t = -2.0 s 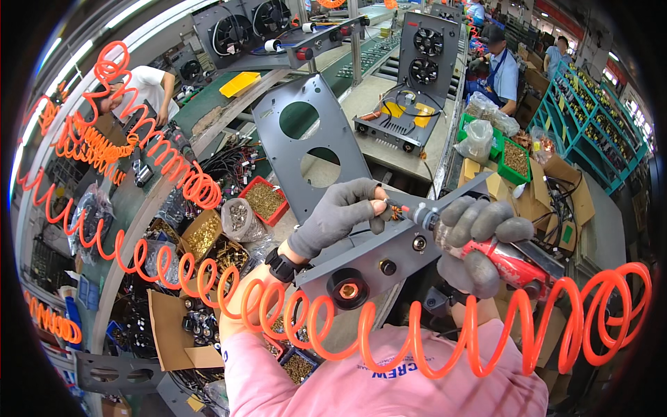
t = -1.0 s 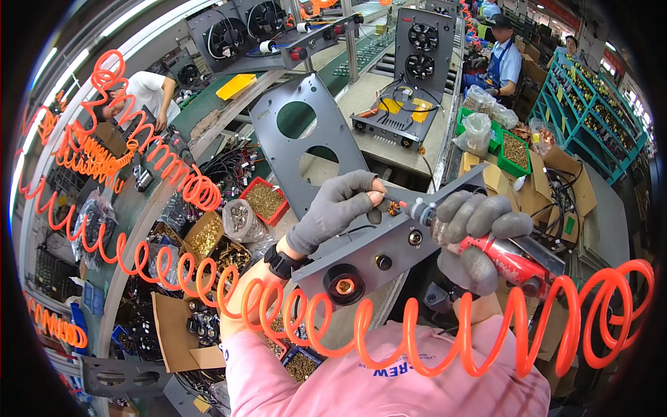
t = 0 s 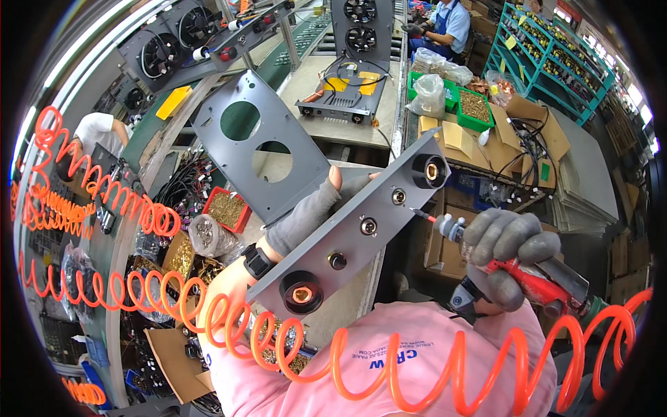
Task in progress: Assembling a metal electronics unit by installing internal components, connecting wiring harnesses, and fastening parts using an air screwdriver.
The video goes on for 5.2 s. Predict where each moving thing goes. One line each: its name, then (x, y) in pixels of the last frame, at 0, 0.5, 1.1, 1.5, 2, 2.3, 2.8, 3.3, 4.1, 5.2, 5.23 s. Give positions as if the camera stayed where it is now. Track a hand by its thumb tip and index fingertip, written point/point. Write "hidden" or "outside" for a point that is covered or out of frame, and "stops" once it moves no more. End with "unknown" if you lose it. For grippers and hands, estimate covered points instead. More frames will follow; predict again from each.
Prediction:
red air screwdriver: (516, 269) (510, 258) (501, 255) (497, 256) (496, 250) (517, 265) (260, 365) (217, 372) hidden hidden hidden
gray metal chassis with two round holes: (313, 214) (312, 210) (309, 212) (308, 211) (308, 210) (298, 217) (298, 217) (298, 217) (331, 188) (305, 222) (305, 223)
left hand: (336, 167)/(377, 184) (334, 166)/(380, 183) (343, 170)/(384, 180) (339, 168)/(387, 182) (348, 170)/(386, 178) (267, 197)/(294, 184) (278, 374)/(289, 350) (238, 376)/(227, 378) (341, 265)/(291, 255) (267, 239)/(237, 255) (265, 246)/(239, 260)
right hand: (497, 285)/(530, 255) (485, 271)/(514, 241) (478, 261)/(509, 228) (478, 263)/(506, 228) (478, 262)/(503, 220) (524, 288)/(539, 245) (277, 373)/(261, 357) (348, 314)/(342, 303) (395, 189)/(377, 173) (317, 176)/(318, 169) (317, 177)/(318, 171)

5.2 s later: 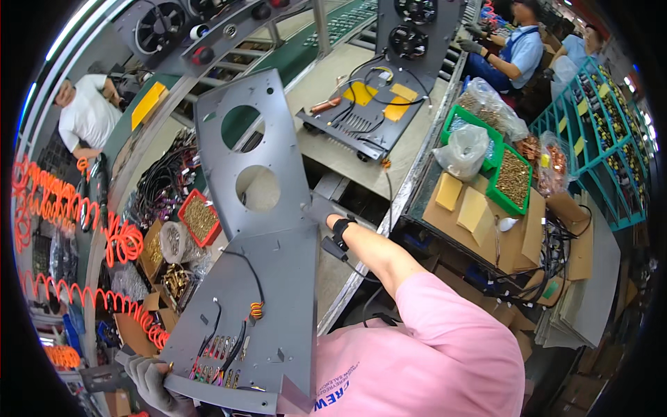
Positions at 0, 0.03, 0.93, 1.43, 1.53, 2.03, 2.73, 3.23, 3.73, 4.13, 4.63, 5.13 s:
gray metal chassis with two round holes: (266, 266) (266, 266) (289, 292) (312, 305) (306, 304) (321, 303) (316, 283) (334, 277) (352, 260) stops
left hand: (174, 371)/(157, 364) (174, 372)/(159, 368) (145, 367)/(146, 356) (193, 338)/(192, 334) (199, 344)/(198, 340) (236, 358)/(234, 354) (190, 340)/(191, 340) (288, 274)/(294, 262) (282, 293)/(282, 286) (263, 289)/(260, 280) (267, 220)/(267, 214) (589, 290)/(572, 274)
right hand: (301, 206)/(306, 195) (301, 207)/(306, 197) (366, 236)/(374, 220) (408, 197)/(414, 173) (404, 185)/(407, 160) (372, 175)/(374, 145) (349, 206)/(348, 175) (369, 235)/(380, 209) (461, 283)/(459, 276) (640, 150)/(643, 147) (476, 296)/(478, 288) (563, 223)/(563, 217)

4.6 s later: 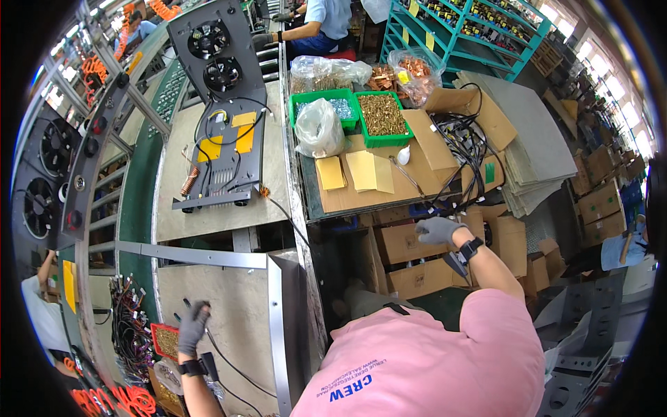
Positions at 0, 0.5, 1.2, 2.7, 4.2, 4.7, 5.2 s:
wiring harness with white component: hidden hidden (459, 134) (498, 87) (216, 342) (221, 324) (252, 314)
left hand: (209, 311)/(207, 306) (466, 198)/(442, 186) (397, 135)/(399, 139) (445, 135)/(435, 113) (188, 332)/(180, 329) (249, 320)/(233, 305) (232, 301)/(251, 304)
right hand: (421, 236)/(419, 227) (451, 115)/(448, 110) (451, 139)/(453, 135) (527, 73)/(516, 73) (213, 329)/(207, 326) (211, 318)/(205, 314) (248, 249)/(238, 228)

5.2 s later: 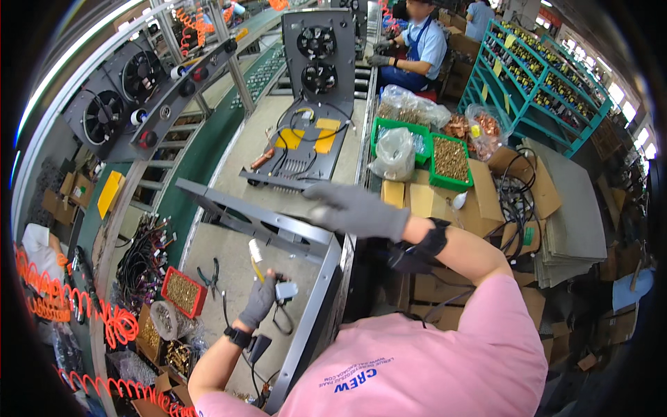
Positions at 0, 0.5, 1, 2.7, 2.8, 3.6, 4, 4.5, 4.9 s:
wiring harness with white component: (283, 290) (253, 268) (260, 244) (508, 202) (510, 198) (514, 211) stops
left hand: (271, 271)/(286, 282) (236, 248)/(255, 263) (238, 204)/(266, 226) (262, 250)/(267, 256) (259, 251)/(265, 256) (287, 243)/(286, 249) (305, 191)/(301, 197) (355, 165)/(347, 175) (402, 166)/(394, 171)
right hand: (322, 222)/(315, 204) (439, 87)/(439, 70) (327, 266)/(320, 220) (526, 196)/(518, 195) (530, 193)/(523, 192) (469, 186)/(476, 172) (486, 152)/(482, 154) (518, 166)/(513, 165) (412, 214)/(429, 197)

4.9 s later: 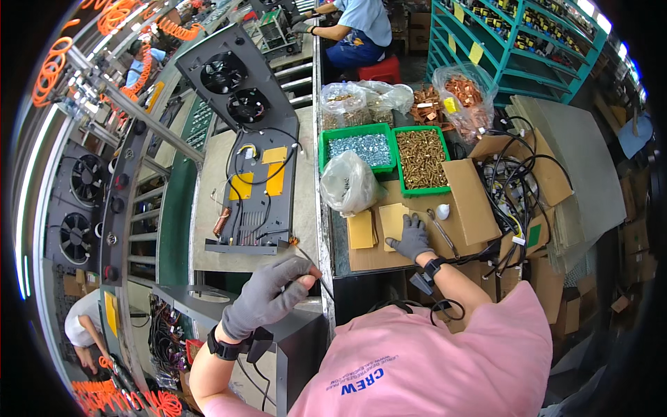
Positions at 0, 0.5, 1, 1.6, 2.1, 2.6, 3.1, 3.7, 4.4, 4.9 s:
gray metal chassis with two round holes: (287, 349) (287, 349) (287, 349) (287, 349) (287, 349) (287, 349) (287, 349) (287, 349) (293, 371) (291, 380)
yellow insulating sheet: (395, 224) (395, 224) (395, 224) (395, 224) (395, 224) (395, 224) (363, 231) (215, 404) (277, 353) (276, 355)
left hand: (313, 283)/(312, 278) (316, 294)/(316, 286) (313, 299)/(314, 292) (301, 294)/(305, 287) (276, 321)/(277, 314) (278, 321)/(282, 316) (264, 331)/(265, 316) (212, 407)/(217, 401) (278, 361)/(273, 353) (196, 401)/(201, 400)
right hand: (389, 240)/(406, 212) (403, 235)/(410, 215) (412, 229)/(422, 209) (464, 152)/(467, 140) (378, 183)/(367, 152) (424, 246)/(426, 228) (404, 224)/(397, 218) (220, 387)/(206, 378) (280, 375)/(273, 367) (281, 376)/(274, 366)

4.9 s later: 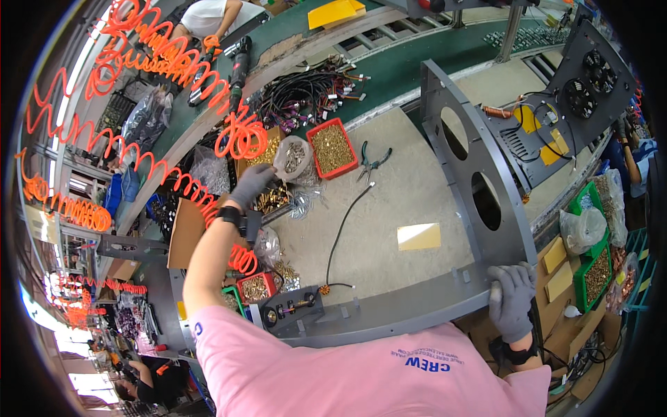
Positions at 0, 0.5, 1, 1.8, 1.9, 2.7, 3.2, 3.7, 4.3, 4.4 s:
red air screwdriver: (212, 275) (212, 275) (212, 275) (191, 291) (190, 278) (477, 319) (494, 375) (514, 375) (492, 353) (488, 355)
gray metal chassis with two round holes: (459, 287) (435, 299) (423, 295) (466, 286) stops
left hand: (274, 169)/(277, 172) (151, 241)/(162, 237) (242, 298)/(250, 296) (185, 283)/(188, 275) (208, 297)/(202, 276) (482, 393)/(515, 365) (451, 369)/(486, 330) (434, 185)/(455, 172) (405, 216)/(403, 208) (398, 204)/(395, 197)
right hand: (496, 286)/(496, 269) (499, 282)/(497, 268) (452, 260)/(440, 244) (352, 292)/(344, 273) (302, 269)/(307, 252) (452, 387)/(451, 330) outside/(500, 350) (486, 399)/(512, 356) (476, 364)/(486, 349) (473, 363)/(482, 351)

